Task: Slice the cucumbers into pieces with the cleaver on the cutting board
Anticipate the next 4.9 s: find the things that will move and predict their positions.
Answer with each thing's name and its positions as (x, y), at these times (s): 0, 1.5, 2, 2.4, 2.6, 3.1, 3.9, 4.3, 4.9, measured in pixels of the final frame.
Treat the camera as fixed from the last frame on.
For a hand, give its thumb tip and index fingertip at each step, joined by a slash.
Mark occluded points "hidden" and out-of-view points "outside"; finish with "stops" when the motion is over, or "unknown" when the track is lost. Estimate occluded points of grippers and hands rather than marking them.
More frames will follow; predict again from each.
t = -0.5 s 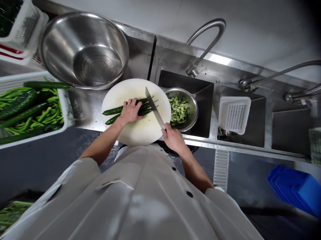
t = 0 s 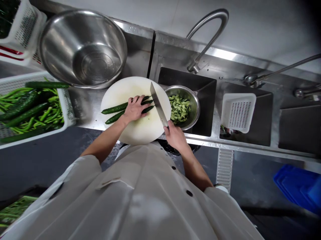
steel cleaver: (160, 108) (192, 122) (213, 156) (222, 170) (204, 150) (174, 129) (173, 134) (160, 119) (151, 120)
bunch of three cucumbers: (128, 109) (125, 112) (125, 112) (125, 112) (125, 112) (128, 109) (133, 111) (132, 113) (126, 117)
left hand: (147, 114)/(151, 105) (157, 102)/(152, 86) (172, 138)/(174, 138) (191, 151)/(196, 145) (157, 130)/(158, 117) (136, 100)/(120, 91) (142, 120)/(137, 102) (146, 120)/(143, 102) (142, 121)/(138, 106)
right hand: (165, 128)/(166, 125) (184, 142)/(184, 144) (201, 167)/(198, 171) (209, 178)/(205, 182) (197, 164)/(196, 169) (174, 148)/(175, 152) (171, 152)/(171, 155) (164, 138)/(164, 135) (156, 141)/(158, 138)

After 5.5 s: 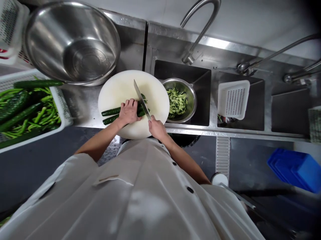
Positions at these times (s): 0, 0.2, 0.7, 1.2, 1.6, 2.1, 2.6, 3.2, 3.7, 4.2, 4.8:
steel cleaver: (143, 103) (154, 102) (164, 112) (183, 139) (207, 183) (189, 129) (157, 102) (154, 112) (156, 108) (157, 109) (152, 110)
bunch of three cucumbers: (124, 112) (111, 106) (113, 107) (113, 107) (113, 107) (114, 107) (129, 101) (126, 109) stops
left hand: (142, 117)/(137, 102) (132, 113)/(127, 97) (153, 106)/(150, 98) (183, 125)/(186, 121) (200, 143)/(203, 141) (130, 118)/(125, 99) (138, 112)/(136, 92) (134, 119)/(130, 102) (134, 115)/(132, 102) (129, 119)/(133, 116) (135, 119)/(129, 103)
right hand: (150, 121)/(150, 119) (158, 123)/(158, 124) (168, 125)/(170, 127) (186, 153)/(185, 157) (200, 193)/(194, 196) (190, 145)/(190, 149) (165, 118)/(165, 117) (167, 125)/(164, 123) (167, 121)/(167, 122) (168, 123)/(169, 125) (166, 121)/(166, 121)

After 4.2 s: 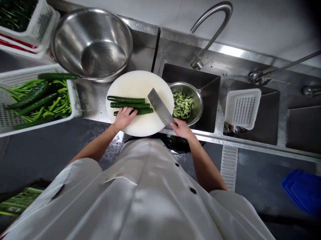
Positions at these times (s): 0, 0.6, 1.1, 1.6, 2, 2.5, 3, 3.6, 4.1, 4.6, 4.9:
steel cleaver: (161, 109) (156, 109) (154, 109) (166, 115) (164, 114) (146, 110) (146, 110) (146, 110) (141, 107) (139, 110) (135, 108)
left hand: (133, 116)/(138, 113) (139, 116)/(135, 101) (137, 116)/(132, 101) (137, 117)/(132, 102) (137, 117)/(132, 102) (137, 117)/(133, 104) (138, 117)/(134, 104) (138, 117)/(135, 104) (139, 117)/(135, 105) (132, 116)/(127, 105) (133, 117)/(128, 105)
right hand: (170, 123)/(171, 126) (169, 122)/(169, 121) (166, 122)/(166, 122) (183, 126)/(184, 127) (181, 124)/(182, 126) (163, 125)/(164, 122) (162, 125)/(163, 123) (163, 125)/(164, 124) (156, 120)/(158, 119) (156, 126)/(158, 125) (150, 122)/(152, 121)

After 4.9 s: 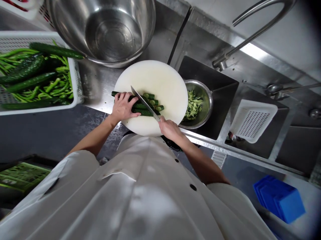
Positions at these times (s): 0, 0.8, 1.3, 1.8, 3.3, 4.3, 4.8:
steel cleaver: (146, 105) (144, 107) (139, 104) (139, 107) (149, 96) (153, 103) (154, 103)
bunch of three cucumbers: (137, 105) (139, 105) (137, 104) (139, 105) (150, 99) (152, 97) (153, 97)
left hand: (143, 114)/(138, 99) (137, 112)/(132, 100) (133, 110)/(127, 99) (133, 110)/(129, 99) (147, 112)/(141, 100) (143, 98)/(138, 98) (145, 111)/(143, 107)
right hand: (161, 124)/(162, 122) (157, 125)/(159, 124) (155, 126)/(157, 124) (154, 127)/(156, 127) (164, 110)/(165, 109) (168, 119)/(168, 117) (168, 119)/(169, 116)

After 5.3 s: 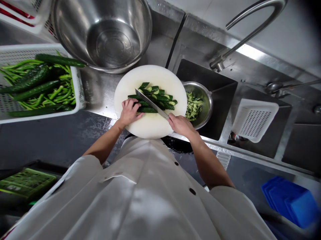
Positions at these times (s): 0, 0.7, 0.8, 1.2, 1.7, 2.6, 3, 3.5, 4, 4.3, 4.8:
steel cleaver: (153, 105) (146, 105) (146, 105) (145, 103) (145, 97) (159, 124) (153, 122) (165, 129) (157, 117) (154, 123) (151, 124)
left hand: (145, 114)/(140, 108) (136, 106)/(134, 100) (135, 106)/(134, 100) (137, 106)/(135, 100) (142, 113)/(142, 109) (140, 118)/(142, 115) (141, 118)/(142, 114) (137, 106)/(137, 99) (138, 118)/(139, 113) stops
right hand: (168, 120)/(169, 118) (165, 120)/(166, 119) (165, 120)/(166, 118) (162, 117)/(162, 115) (159, 109)/(160, 109) (177, 142)/(177, 139) (167, 137)/(169, 135) (181, 145)/(181, 145) (170, 133)/(170, 131) (167, 142)/(167, 138) (165, 142)/(165, 140)

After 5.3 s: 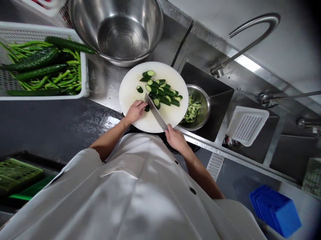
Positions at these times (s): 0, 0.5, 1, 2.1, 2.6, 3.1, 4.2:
steel cleaver: (156, 113) (155, 117) (154, 117) (165, 119) (161, 118) (159, 117) (159, 113)
left hand: (144, 109)/(147, 106) (144, 108)/(146, 109) (142, 107)/(144, 109) (151, 114)/(153, 111) (149, 112)/(152, 112) stops
right hand: (167, 130)/(167, 128) (164, 136)/(165, 135) (163, 137)/(163, 135) (173, 140)/(173, 136) (168, 139)/(168, 137) (166, 139)/(166, 137) (165, 133)/(166, 131)

